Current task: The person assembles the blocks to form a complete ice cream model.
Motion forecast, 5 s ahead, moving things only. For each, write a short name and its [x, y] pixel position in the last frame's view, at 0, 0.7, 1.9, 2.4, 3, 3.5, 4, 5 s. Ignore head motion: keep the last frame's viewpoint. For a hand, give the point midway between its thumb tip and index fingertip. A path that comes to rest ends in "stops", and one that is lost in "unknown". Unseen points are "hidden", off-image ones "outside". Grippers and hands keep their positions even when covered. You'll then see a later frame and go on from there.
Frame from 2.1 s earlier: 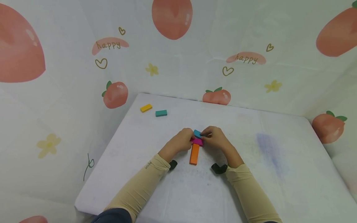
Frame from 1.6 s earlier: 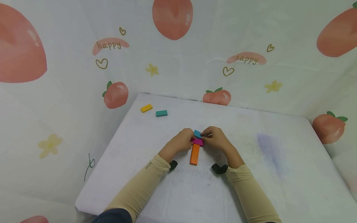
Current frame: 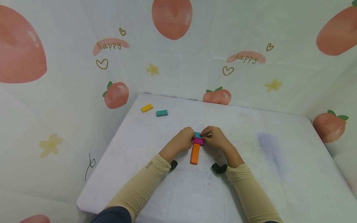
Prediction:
teal green block: [162, 113] [162, 113] [162, 113] [163, 113] [165, 113] [164, 113] [168, 115] [177, 119]
left hand: [191, 142] [192, 143] [187, 134] [168, 116] [160, 115] [159, 114] [163, 116] [171, 120]

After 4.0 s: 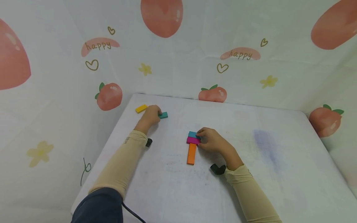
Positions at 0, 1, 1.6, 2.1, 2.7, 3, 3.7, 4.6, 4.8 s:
teal green block: [163, 115] [172, 119] [179, 122] [185, 125] [194, 128] stops
left hand: [158, 117] [166, 120] [173, 123] [179, 125] [188, 129] [191, 130] stops

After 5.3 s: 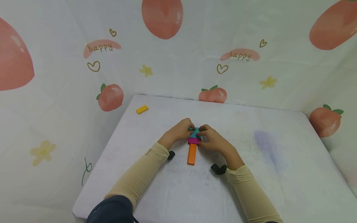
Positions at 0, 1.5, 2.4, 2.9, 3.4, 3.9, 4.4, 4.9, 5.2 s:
left hand: [193, 131] [187, 130] [150, 107] [142, 110] [139, 110] [140, 110] [140, 111] [141, 112] [143, 112]

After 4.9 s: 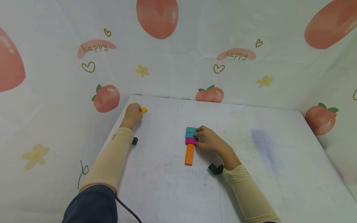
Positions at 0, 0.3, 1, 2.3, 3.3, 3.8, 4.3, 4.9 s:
yellow block: [144, 110] [145, 110] [150, 112] [161, 114] [169, 116] [171, 117] [174, 117] [178, 118]
left hand: [138, 112] [140, 113] [144, 114] [156, 116] [164, 118] [166, 118] [169, 119] [174, 120]

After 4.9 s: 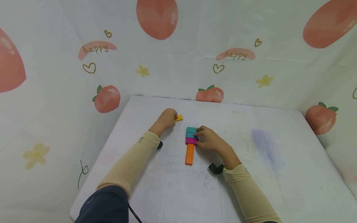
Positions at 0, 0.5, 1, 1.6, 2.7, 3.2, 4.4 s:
yellow block: [178, 118] [181, 119] [184, 119] [188, 121] [192, 123] [194, 124] [195, 125]
left hand: [174, 120] [177, 120] [179, 120] [183, 122] [186, 125] [189, 125] [190, 126]

